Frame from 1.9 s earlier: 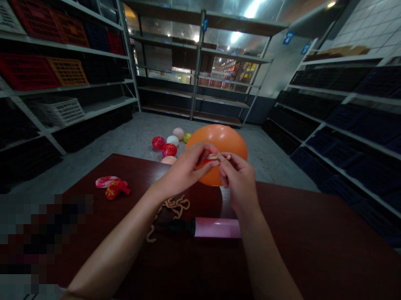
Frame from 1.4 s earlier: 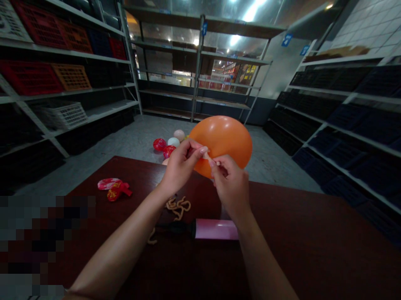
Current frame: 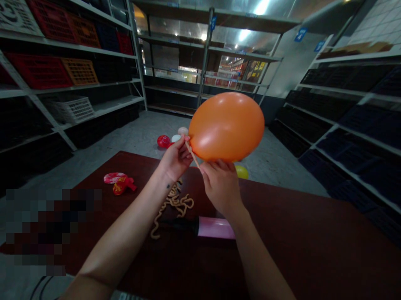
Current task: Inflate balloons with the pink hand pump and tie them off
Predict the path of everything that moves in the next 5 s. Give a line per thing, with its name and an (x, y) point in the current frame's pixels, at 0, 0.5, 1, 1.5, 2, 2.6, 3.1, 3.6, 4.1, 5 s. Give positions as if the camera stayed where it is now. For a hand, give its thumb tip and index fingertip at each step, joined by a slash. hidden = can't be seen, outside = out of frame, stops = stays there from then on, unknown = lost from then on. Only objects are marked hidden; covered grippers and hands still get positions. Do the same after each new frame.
orange balloon: (227, 127) (273, 134) (242, 139) (187, 165) stops
pink hand pump: (208, 227) (208, 227) (208, 227) (204, 225) (214, 227) (222, 217) (215, 216) (217, 218) (221, 217) (223, 216)
red balloon with gold print: (123, 186) (123, 186) (123, 186) (123, 186) (123, 186) (123, 186) (123, 186) (141, 179) (201, 197) (202, 195)
curly tan string piece: hidden hidden hidden hidden (147, 207) (207, 219) (199, 236) (199, 236) (199, 236) hidden
left hand: (188, 132)/(191, 143) (220, 152)/(221, 158) (200, 172)/(199, 163) (156, 190)/(156, 185) (155, 194)/(154, 190) (203, 188)/(202, 188) (156, 178)/(161, 172) (145, 178)/(148, 177) (200, 197)/(203, 194) (201, 194)/(198, 192)
right hand: (204, 169)/(199, 171) (233, 189)/(227, 185) (223, 205)/(223, 204) (202, 234)/(205, 215) (210, 208)/(203, 217) (226, 193)/(209, 198) (215, 196)/(205, 204) (215, 199)/(208, 203) (224, 192)/(207, 202) (228, 191)/(209, 196)

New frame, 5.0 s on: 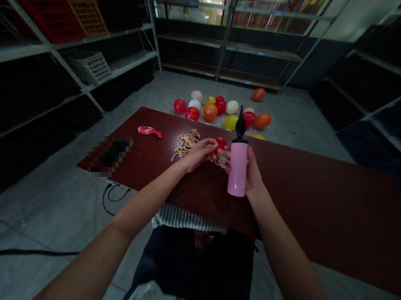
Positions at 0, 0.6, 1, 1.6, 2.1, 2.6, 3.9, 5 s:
pink hand pump: (238, 163) (242, 162) (228, 180) (225, 181) (225, 180) (225, 180) (226, 180) (198, 166)
red balloon with gold print: (221, 143) (224, 145) (178, 126) (187, 129) (190, 128) (190, 131) (191, 134) (127, 111)
left hand: (219, 144)/(216, 143) (217, 148)/(219, 150) (184, 124)/(188, 121) (191, 125)/(195, 127) (190, 123)/(195, 128) (198, 126)/(201, 132) (206, 133)/(213, 134) (150, 106)/(151, 115)
right hand: (246, 143)/(226, 147) (251, 145)/(229, 148) (224, 160)/(209, 170) (220, 160)/(206, 171) (220, 160)/(206, 171) (219, 160)/(206, 171) (220, 159)/(207, 171) (203, 179)/(199, 171)

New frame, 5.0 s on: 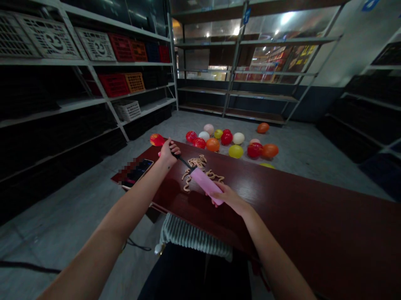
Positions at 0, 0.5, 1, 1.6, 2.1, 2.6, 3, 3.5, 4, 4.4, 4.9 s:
pink hand pump: (204, 182) (208, 174) (216, 172) (206, 173) (215, 169) (217, 167) (209, 172) (215, 170) (219, 167) (212, 171) (208, 173)
red balloon with gold print: (157, 140) (156, 131) (185, 143) (150, 139) (159, 126) (183, 135) (152, 132) (150, 119) (192, 125) (173, 136) (144, 129)
left hand: (172, 137)/(172, 143) (171, 132)/(172, 138) (200, 146)/(199, 152) (168, 139)/(165, 144) (175, 126)/(176, 134) (199, 137)/(200, 146) (171, 134)/(170, 140) (169, 122)/(170, 130) (209, 133)/(208, 143) (192, 140)/(191, 146) (164, 131)/(164, 137)
right hand: (207, 194)/(205, 188) (215, 189)/(215, 173) (223, 184)/(224, 170) (216, 185)/(214, 171) (221, 181)/(223, 168) (222, 179)/(225, 165) (217, 183)/(218, 169) (220, 181)/(222, 169) (222, 179)/(227, 167) (218, 183)/(221, 171) (216, 185)/(216, 171)

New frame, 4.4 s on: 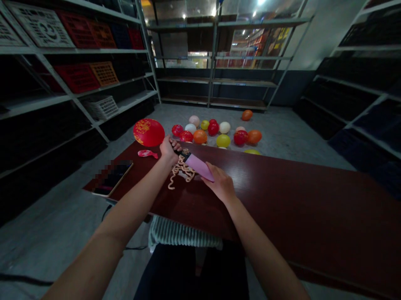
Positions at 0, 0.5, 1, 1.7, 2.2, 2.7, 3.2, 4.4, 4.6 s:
pink hand pump: (196, 165) (192, 168) (201, 161) (195, 165) (193, 167) (203, 159) (197, 165) (205, 160) (205, 161)
red balloon with gold print: (148, 133) (112, 128) (151, 119) (140, 132) (106, 120) (153, 114) (148, 139) (161, 109) (158, 124)
left hand: (172, 135)/(170, 142) (139, 128)/(139, 135) (175, 124)/(175, 134) (165, 134)/(164, 140) (137, 120)/(137, 130) (177, 119)/(181, 133) (176, 140)/(175, 146) (184, 119)/(187, 134) (187, 122)/(191, 135)
right hand: (204, 176)/(206, 164) (201, 179)/(200, 165) (207, 173)/(209, 160) (202, 177)/(204, 163) (201, 178)/(201, 164) (209, 171)/(213, 159) (206, 177)/(207, 164) (209, 174)/(213, 163) (209, 174)/(213, 163)

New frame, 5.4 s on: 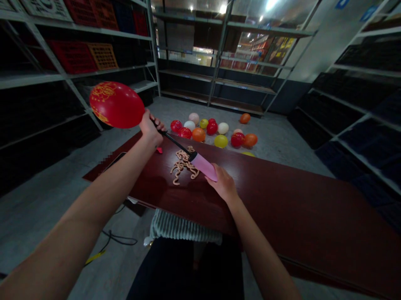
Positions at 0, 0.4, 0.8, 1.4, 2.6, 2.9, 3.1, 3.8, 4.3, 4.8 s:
pink hand pump: (202, 164) (206, 161) (209, 160) (201, 164) (205, 161) (202, 164) (199, 165) (214, 157) (215, 161) (204, 165)
red balloon with gold print: (117, 105) (144, 109) (176, 119) (134, 113) (164, 121) (143, 120) (125, 114) (178, 84) (179, 113) (130, 115)
left hand: (150, 108)/(153, 120) (169, 112)/(171, 124) (196, 130)/(196, 137) (164, 123)/(163, 129) (188, 132)/(188, 138) (172, 129)/(169, 134) (156, 123)/(154, 129) (199, 107)/(200, 120) (204, 128)/(204, 138) (163, 125)/(162, 131)
right hand: (207, 176)/(210, 164) (211, 173)/(214, 162) (213, 172)/(217, 161) (208, 176)/(210, 164) (209, 174)/(212, 163) (207, 177)/(209, 164) (205, 177)/(208, 165) (214, 170)/(221, 160) (216, 170)/(222, 165) (212, 174)/(215, 169)

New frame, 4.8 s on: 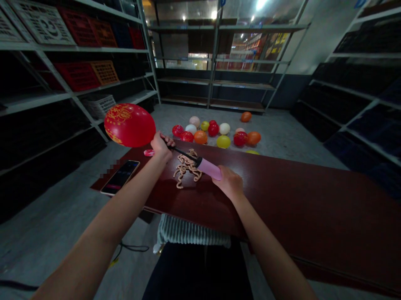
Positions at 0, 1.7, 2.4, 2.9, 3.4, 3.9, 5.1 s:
pink hand pump: (206, 167) (206, 168) (215, 162) (213, 161) (207, 167) (212, 164) (208, 167)
red balloon with gold print: (130, 125) (125, 140) (160, 111) (173, 121) (135, 128) (129, 110) (138, 127)
left hand: (162, 131)/(161, 137) (152, 132)/(158, 141) (184, 119)/(187, 129) (197, 130)/(199, 138) (164, 130)/(165, 137) (164, 114)/(168, 125) (167, 131)/(168, 139)
right hand: (215, 176)/(217, 171) (214, 176)/(217, 171) (218, 171)/(223, 166) (217, 171)/(222, 166) (214, 174)/(218, 170) stops

